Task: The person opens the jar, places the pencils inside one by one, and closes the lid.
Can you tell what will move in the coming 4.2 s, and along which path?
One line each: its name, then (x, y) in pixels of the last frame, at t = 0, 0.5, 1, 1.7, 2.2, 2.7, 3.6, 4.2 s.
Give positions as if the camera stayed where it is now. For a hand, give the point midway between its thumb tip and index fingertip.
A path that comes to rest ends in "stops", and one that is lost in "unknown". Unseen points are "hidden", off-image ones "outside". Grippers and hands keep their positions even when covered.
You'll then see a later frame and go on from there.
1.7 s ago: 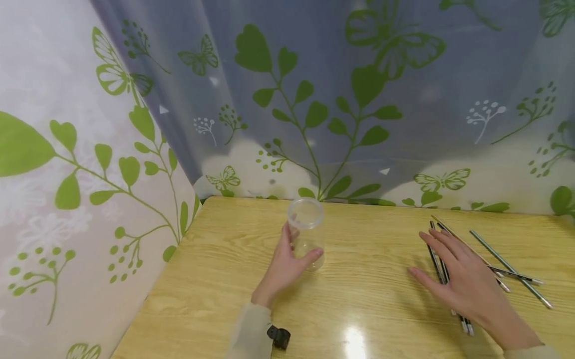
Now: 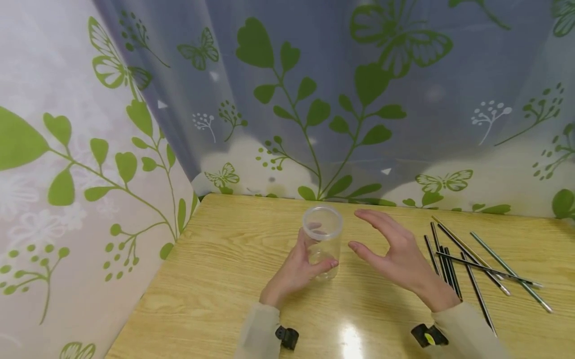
right hand: (352, 228) (332, 229) (324, 228) (320, 227) (321, 226) (318, 220) (316, 219) (321, 216)

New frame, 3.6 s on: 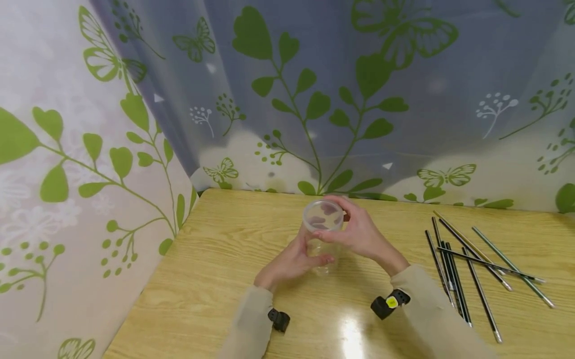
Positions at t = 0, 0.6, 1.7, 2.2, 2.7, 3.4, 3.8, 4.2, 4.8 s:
right hand: (316, 215) (321, 213) (332, 216) (336, 217) (334, 217) (333, 213) (336, 216) (334, 219) (334, 213)

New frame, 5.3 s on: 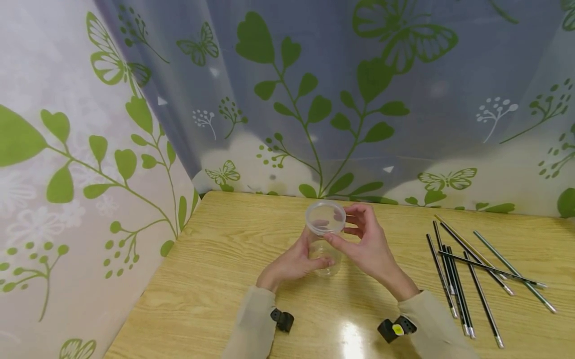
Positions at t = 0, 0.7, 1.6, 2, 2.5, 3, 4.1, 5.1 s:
clear round jar lid: (325, 217) (325, 216) (325, 216) (326, 216) (325, 215) (328, 214) (367, 231) (371, 270)
right hand: (335, 221) (335, 219) (328, 220) (324, 222) (324, 219) (326, 219) (365, 241) (371, 279)

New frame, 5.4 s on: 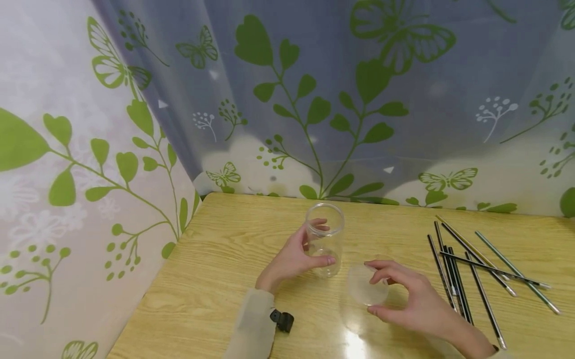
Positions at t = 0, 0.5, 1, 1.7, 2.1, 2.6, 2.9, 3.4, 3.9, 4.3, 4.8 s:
clear round jar lid: (367, 284) (358, 311) (355, 322) (352, 325) stops
right hand: (366, 290) (357, 313) (356, 327) (353, 331) (355, 318) (383, 289) (405, 276) (435, 264) (461, 264) stops

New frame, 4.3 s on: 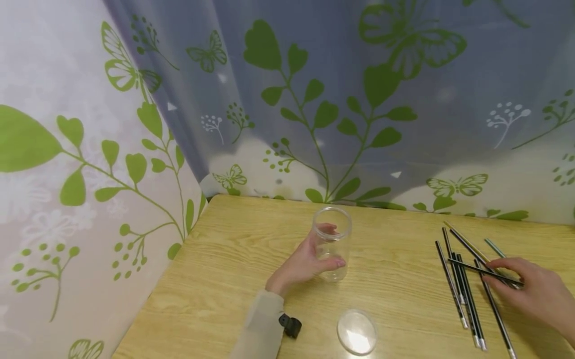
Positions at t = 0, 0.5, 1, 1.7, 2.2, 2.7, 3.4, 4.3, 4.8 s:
black pencil: (503, 277) (499, 272) (497, 276) (497, 260) (496, 252) (488, 238) (468, 221) (437, 207) (423, 201)
right hand: (474, 270) (475, 273) (479, 272) (485, 255) (486, 242) (482, 230) (462, 221) (436, 208) (422, 201)

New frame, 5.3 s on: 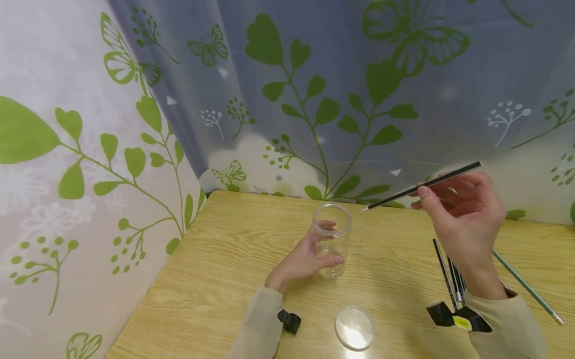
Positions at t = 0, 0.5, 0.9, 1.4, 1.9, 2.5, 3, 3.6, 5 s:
black pencil: (422, 185) (384, 193) (363, 201) (356, 204) (349, 215) (336, 232) (335, 237) stops
right hand: (423, 185) (387, 189) (367, 197) (362, 195) (359, 197) (346, 210) (348, 210) (373, 217) (440, 241)

